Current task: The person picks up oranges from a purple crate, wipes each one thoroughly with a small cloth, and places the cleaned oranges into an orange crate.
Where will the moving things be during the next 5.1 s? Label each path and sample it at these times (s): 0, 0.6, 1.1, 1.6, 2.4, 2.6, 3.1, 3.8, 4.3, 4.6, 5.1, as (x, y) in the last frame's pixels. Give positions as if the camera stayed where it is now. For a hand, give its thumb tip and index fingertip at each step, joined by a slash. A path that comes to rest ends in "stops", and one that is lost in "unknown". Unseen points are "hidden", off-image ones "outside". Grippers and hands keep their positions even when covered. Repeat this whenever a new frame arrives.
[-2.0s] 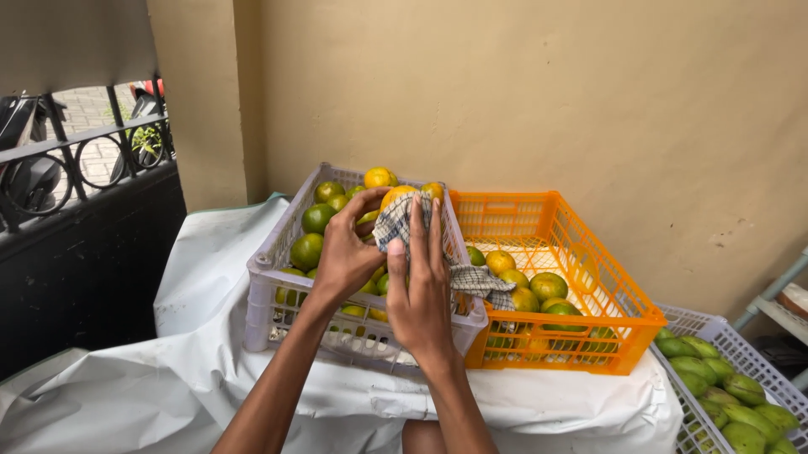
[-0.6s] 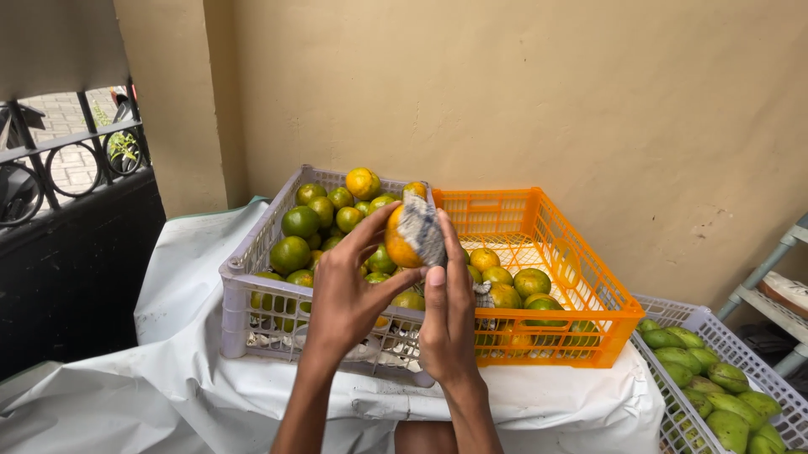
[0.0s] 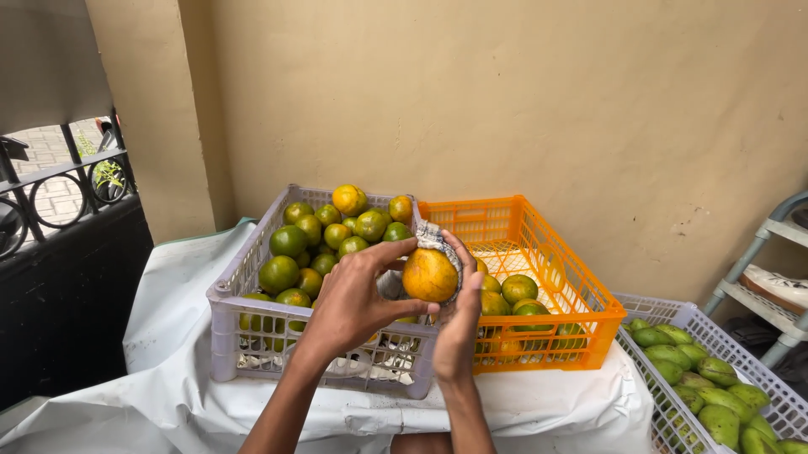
yellow-orange citrus fruit: (429, 275) (422, 255) (409, 250) (392, 254) (397, 268) (380, 256) (384, 267) (385, 246) (387, 249) (395, 260) (388, 257)
checkered cloth: (436, 241) (437, 277) (427, 256) (405, 272) (406, 279) (378, 257) (384, 260) (399, 257) (398, 258) (406, 264) (405, 261)
left hand: (429, 319)/(410, 247) (427, 296)/(415, 226) (417, 283)/(409, 223) (400, 280)/(386, 228) (400, 293)/(391, 242) (383, 286)/(365, 230) (393, 292)/(376, 236) (396, 276)/(382, 221) (398, 282)/(383, 226) (402, 292)/(391, 237) (399, 282)/(387, 228)
right hand: (480, 277)/(445, 235) (482, 274)/(443, 234) (443, 278)/(438, 230) (416, 272)/(415, 232) (420, 273)/(413, 236) (379, 289)/(386, 241) (382, 289)/(398, 236) (397, 288)/(413, 239) (400, 286)/(412, 235) (415, 274)/(417, 232) (422, 275)/(420, 234)

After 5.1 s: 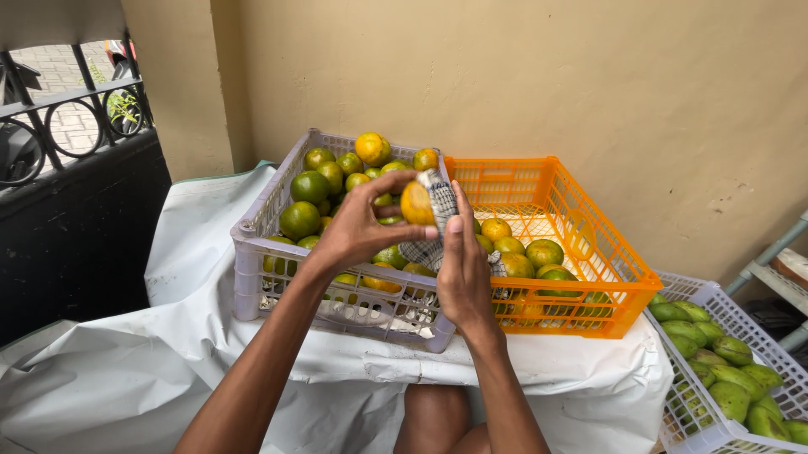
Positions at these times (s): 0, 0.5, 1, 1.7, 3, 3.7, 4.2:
yellow-orange citrus fruit: (422, 203) (420, 193) (439, 201) (448, 213) (430, 199) (422, 220) (427, 220)
checkered cloth: (441, 208) (441, 207) (450, 239) (417, 237) (446, 200) (434, 198) (428, 200)
left hand: (432, 230)/(422, 173) (433, 227)/(418, 168) (443, 240)/(437, 173) (444, 250)/(448, 180) (442, 229)/(432, 171) (433, 245)/(418, 194) (436, 243)/(427, 187)
right hand: (461, 224)/(458, 182) (456, 218)/(453, 184) (485, 203)/(455, 185) (488, 193)/(439, 194) (442, 222)/(448, 179) (425, 223)/(430, 183) (442, 212)/(437, 175)

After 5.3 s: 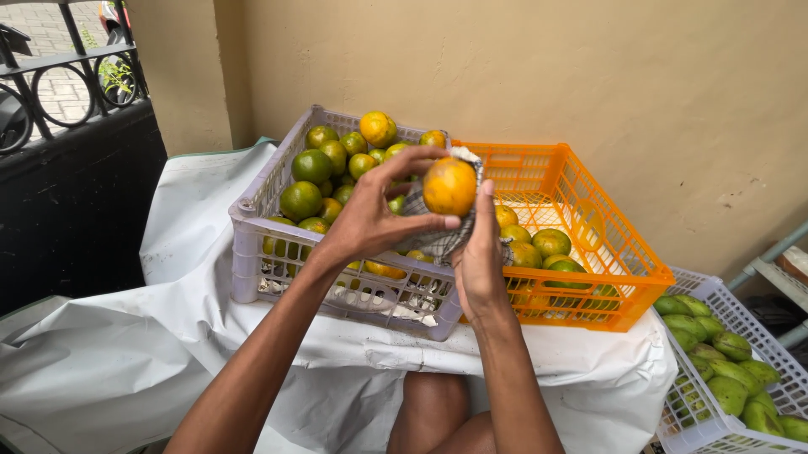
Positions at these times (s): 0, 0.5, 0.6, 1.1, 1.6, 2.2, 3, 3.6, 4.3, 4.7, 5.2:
yellow-orange citrus fruit: (449, 187) (456, 199) (455, 200) (450, 196) (454, 210) (461, 196) (446, 213) (432, 184) (418, 175) (429, 190) (440, 200)
checkered cloth: (449, 227) (438, 232) (434, 232) (443, 228) (468, 199) (438, 238) (456, 187) (453, 187) (455, 226) (604, 207) (602, 245)
left hand: (457, 226)/(452, 150) (457, 234)/(455, 167) (456, 233)/(456, 167) (455, 228)/(452, 166) (456, 244)/(447, 187) (455, 236)/(435, 183) (450, 243)/(451, 184) (439, 216)/(433, 154) (428, 205)/(411, 150) (435, 228)/(426, 164) (437, 237)/(437, 175)
right hand: (495, 189)/(461, 169) (491, 166)/(450, 178) (493, 165)/(452, 179) (483, 181)/(470, 167) (488, 173)/(457, 172) (482, 179)/(447, 173) (470, 190)/(454, 171) (453, 189)/(459, 156) (473, 190)/(472, 183) (658, 164)/(667, 149) (644, 214)/(640, 205)

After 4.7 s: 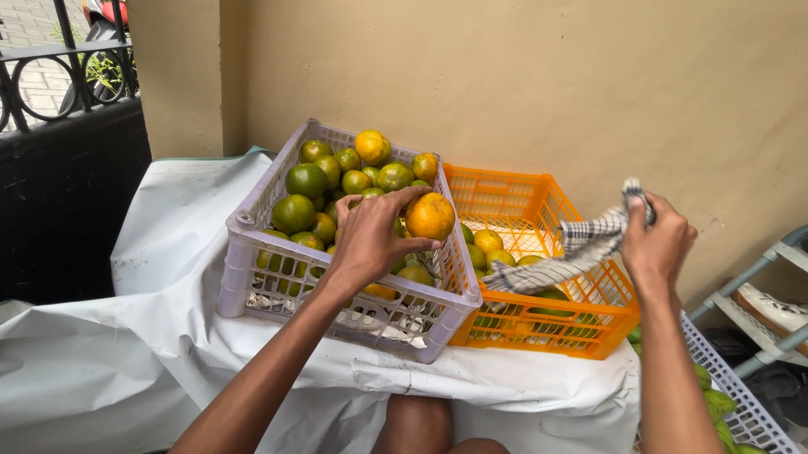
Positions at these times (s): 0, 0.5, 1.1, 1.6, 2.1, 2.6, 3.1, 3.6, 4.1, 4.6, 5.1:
yellow-orange citrus fruit: (429, 217) (440, 228) (493, 246) (477, 253) (474, 245) stops
checkered cloth: (587, 242) (584, 277) (581, 277) stops
green citrus fruit with a yellow patch: (395, 229) (395, 229) (395, 229) (395, 229) (395, 229) (395, 229) (395, 229) (392, 234) (392, 231) (394, 211) (417, 167)
left hand: (431, 253)/(426, 191) (433, 262)/(435, 202) (485, 260)/(491, 228) (480, 261)/(481, 232) (365, 177)/(367, 162) (353, 196)/(360, 194) (400, 218)/(390, 195) (386, 246)/(391, 214) (388, 246)/(388, 220) (412, 222)/(401, 195) (421, 172)/(405, 152)
right hand: (637, 207)/(645, 193) (623, 251)/(620, 243) (616, 257)/(609, 248) stops

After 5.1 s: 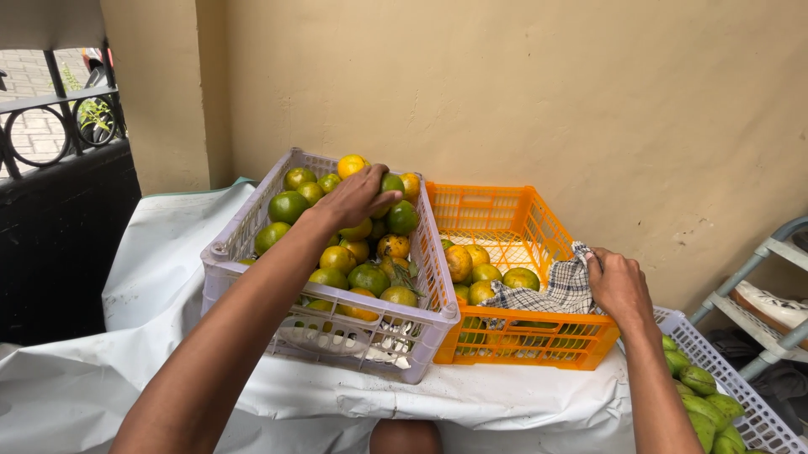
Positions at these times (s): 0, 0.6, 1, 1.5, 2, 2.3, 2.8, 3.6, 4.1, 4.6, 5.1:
checkered cloth: (563, 288) (563, 280) (572, 256) (424, 225) (408, 212) (423, 213) (420, 217) (419, 213) (414, 217) (432, 221) (423, 206)
green citrus fruit with a yellow patch: (388, 188) (350, 124) (378, 130) (402, 209) (387, 202) (404, 220) (397, 214) (404, 229) (404, 238) (411, 236) (409, 228)
left hand: (400, 192)/(385, 173) (322, 109)/(360, 116) (363, 124)/(383, 132) (416, 225)/(400, 190) (408, 226)/(380, 181) (419, 244)/(407, 191) (420, 244)/(404, 183) (412, 264)/(411, 203) (411, 273)/(406, 208) (422, 263)/(412, 209) (415, 265)/(410, 210)
right hand: (593, 263)/(588, 258) (596, 242)/(598, 234) (604, 219)/(594, 221) (438, 210)/(422, 190) (405, 235)/(413, 192) (428, 225)/(430, 196) (419, 231)/(420, 201) (429, 233)/(428, 192) (424, 234)/(422, 195) (434, 232)/(443, 204) (434, 230)/(432, 204)

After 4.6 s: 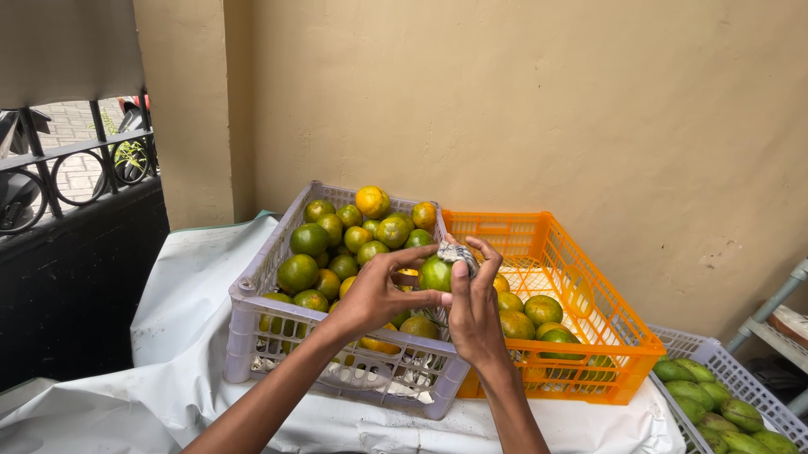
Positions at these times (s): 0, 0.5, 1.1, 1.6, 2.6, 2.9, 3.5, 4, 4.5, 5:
checkered cloth: (457, 257) (448, 242) (431, 248) (422, 254) (432, 252) (424, 243) (428, 240) (430, 240) (439, 240) (438, 246)
green citrus fruit with a yellow patch: (438, 275) (436, 266) (418, 248) (413, 251) hidden hidden (427, 258) (441, 271) (443, 267) (441, 275)
left hand: (448, 300)/(437, 245) (442, 302)/(434, 245) (429, 280)/(417, 226) (419, 278)/(413, 214) (435, 288)/(438, 230) (428, 278)/(433, 232) (426, 289)/(423, 237) (439, 303)/(443, 253) (452, 293)/(435, 242) (447, 304)/(434, 249)
right hand: (460, 270)/(467, 240) (460, 267)/(456, 239) (439, 284)/(447, 234) (424, 287)/(425, 240) (437, 279)/(448, 229) (438, 287)/(442, 238) (442, 284)/(446, 235) (450, 287)/(453, 234) (451, 280)/(458, 232) (459, 277)/(452, 239)

